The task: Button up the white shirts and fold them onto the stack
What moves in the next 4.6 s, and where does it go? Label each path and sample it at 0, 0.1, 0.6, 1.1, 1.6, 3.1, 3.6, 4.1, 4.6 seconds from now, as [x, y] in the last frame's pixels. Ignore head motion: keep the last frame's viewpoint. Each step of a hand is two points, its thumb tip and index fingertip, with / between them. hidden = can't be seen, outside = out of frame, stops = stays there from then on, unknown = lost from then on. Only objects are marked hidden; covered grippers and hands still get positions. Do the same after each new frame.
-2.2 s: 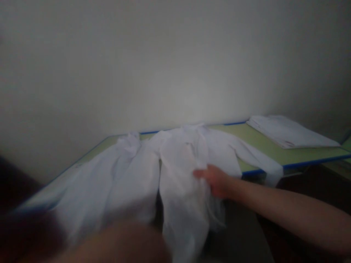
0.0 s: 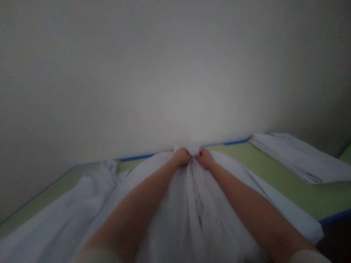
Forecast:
white button-up shirt: [194, 205] [195, 202] [195, 198] [196, 198] [196, 198] [196, 196] stops
left hand: [191, 156]/[190, 154] [191, 156]/[190, 150] [190, 155]/[189, 154] [189, 149]/[188, 152] [193, 150]/[191, 153] [196, 150]/[193, 151] [192, 149]/[192, 149] [190, 151]/[193, 150] [194, 149]/[194, 151]
right hand: [196, 155]/[197, 157] [197, 157]/[196, 155] [196, 150]/[197, 151] [199, 148]/[196, 147] [195, 149]/[194, 150] [196, 150]/[195, 150] [195, 152]/[193, 152] [195, 151]/[193, 151] [195, 150]/[194, 149]

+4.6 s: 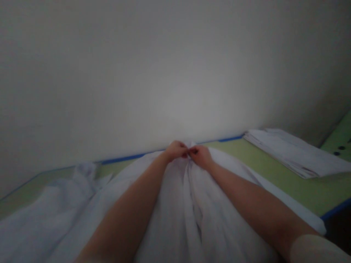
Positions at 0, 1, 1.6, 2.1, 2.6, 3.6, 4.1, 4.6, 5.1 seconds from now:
white button-up shirt: [192, 204] [193, 206] [190, 205] [191, 203] [190, 205] [192, 207] [196, 209] stops
left hand: [188, 152]/[188, 154] [188, 154]/[189, 153] [188, 155]/[187, 153] [183, 157]/[182, 152] [186, 159]/[179, 164] [187, 165]/[188, 167] [192, 167]/[189, 168] stops
right hand: [189, 153]/[188, 152] [189, 154]/[189, 155] [196, 144]/[192, 150] [195, 155]/[193, 145] [188, 162]/[191, 162] [194, 161]/[196, 166] [197, 162]/[197, 167] [194, 166]/[192, 168] [194, 167]/[193, 169]

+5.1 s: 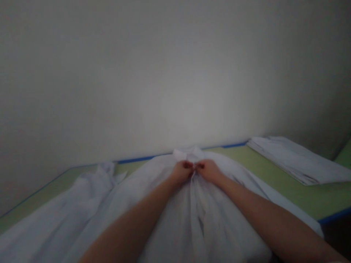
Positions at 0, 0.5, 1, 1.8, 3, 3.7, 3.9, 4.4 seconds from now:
left hand: [195, 169]/[193, 168] [194, 169]/[191, 167] [194, 170]/[191, 168] [194, 171]/[190, 169] [193, 168]/[192, 166] [193, 171]/[191, 169] [198, 182]/[195, 183] [194, 175]/[191, 176]
right hand: [196, 168]/[195, 170] [197, 167]/[195, 171] [196, 171]/[195, 169] [196, 169]/[194, 167] [196, 168]/[196, 169] [201, 166]/[201, 170] [201, 164]/[201, 169] [196, 179]/[198, 170]

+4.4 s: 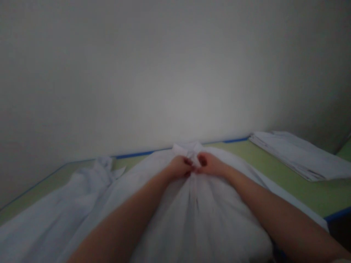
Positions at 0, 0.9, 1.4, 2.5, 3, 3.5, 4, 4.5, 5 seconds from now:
white button-up shirt: [196, 203] [199, 211] [198, 213] stops
left hand: [195, 169]/[191, 170] [196, 192]/[189, 189] [196, 186]/[188, 190] [191, 183]/[189, 191] stops
right hand: [196, 174]/[199, 164] [208, 182]/[206, 182] [211, 191]/[213, 184] [192, 186]/[198, 188] [195, 187]/[198, 191] [199, 188]/[193, 191] [194, 188]/[193, 186] [195, 185]/[193, 183] [195, 188]/[193, 186]

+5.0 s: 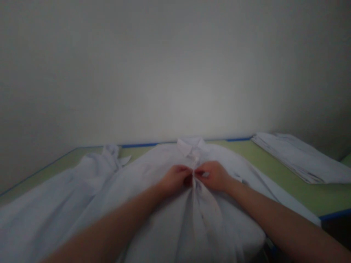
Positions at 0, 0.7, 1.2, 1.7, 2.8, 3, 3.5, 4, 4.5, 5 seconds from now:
left hand: [193, 171]/[193, 179] [193, 174]/[192, 182] [196, 175]/[194, 180] [188, 162]/[186, 168] [199, 177]/[193, 184] [198, 175]/[193, 184] [196, 178]/[190, 184] [195, 178]/[191, 184] [192, 180]/[191, 184] [193, 180]/[191, 185]
right hand: [196, 177]/[194, 176] [197, 178]/[197, 178] [196, 175]/[199, 175] [198, 180]/[203, 181] [195, 170]/[196, 172] [197, 168]/[199, 174] [204, 171]/[206, 175] [200, 178]/[203, 181] [201, 180]/[203, 182] [201, 179]/[199, 181]

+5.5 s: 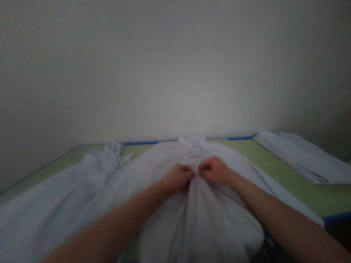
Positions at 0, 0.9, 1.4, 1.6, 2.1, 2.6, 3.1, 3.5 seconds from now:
right hand: [202, 175]/[200, 176] [203, 176]/[200, 176] [203, 176]/[197, 179] [199, 178]/[197, 178] [196, 184]/[196, 179] [196, 184]/[201, 182] [197, 181]/[199, 179] [196, 178]/[199, 178]

